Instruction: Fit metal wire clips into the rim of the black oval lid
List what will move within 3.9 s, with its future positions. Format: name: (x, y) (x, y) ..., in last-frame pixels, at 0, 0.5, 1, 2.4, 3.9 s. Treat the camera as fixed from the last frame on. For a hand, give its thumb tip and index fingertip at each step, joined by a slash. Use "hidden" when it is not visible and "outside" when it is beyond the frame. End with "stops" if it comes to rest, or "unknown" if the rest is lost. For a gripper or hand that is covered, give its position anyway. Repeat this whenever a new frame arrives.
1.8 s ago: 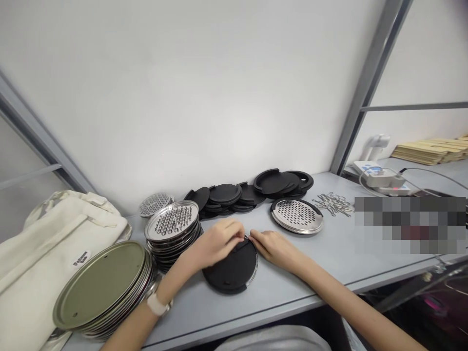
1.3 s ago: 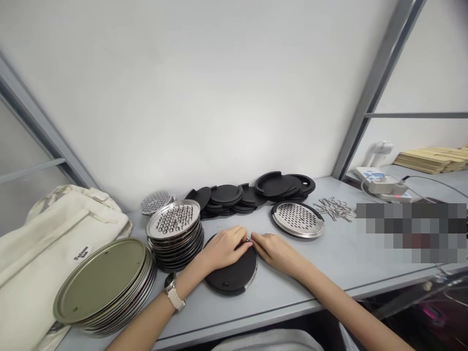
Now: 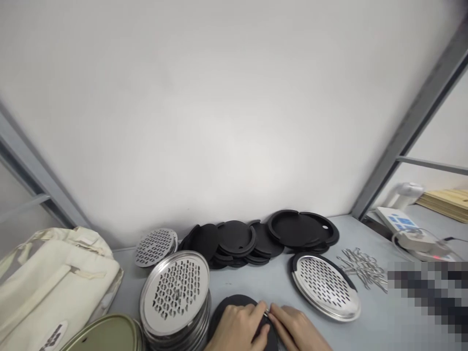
metal wire clip: (267, 313) (267, 320) (272, 319) (271, 323) (268, 317)
black oval lid: (241, 327) outside outside outside outside
left hand: (263, 330)/(264, 319) (267, 333)/(265, 319) (270, 335)/(269, 321) (270, 335)/(272, 319) (268, 340)/(268, 310)
right hand: (272, 319)/(270, 327) (276, 324)/(270, 322) (279, 331)/(279, 338) (279, 334)/(272, 331) (277, 330)/(278, 336)

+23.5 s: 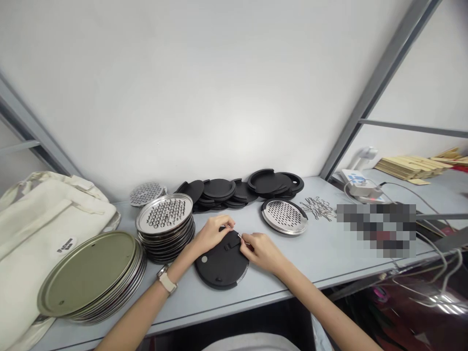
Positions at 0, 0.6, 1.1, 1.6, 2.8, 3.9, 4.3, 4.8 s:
left hand: (230, 227)/(234, 228) (221, 219)/(228, 219) (218, 217)/(223, 219) (220, 219)/(226, 221) (237, 245)/(240, 237) (234, 237)/(235, 231) (235, 241)/(237, 235) (236, 241)/(239, 235)

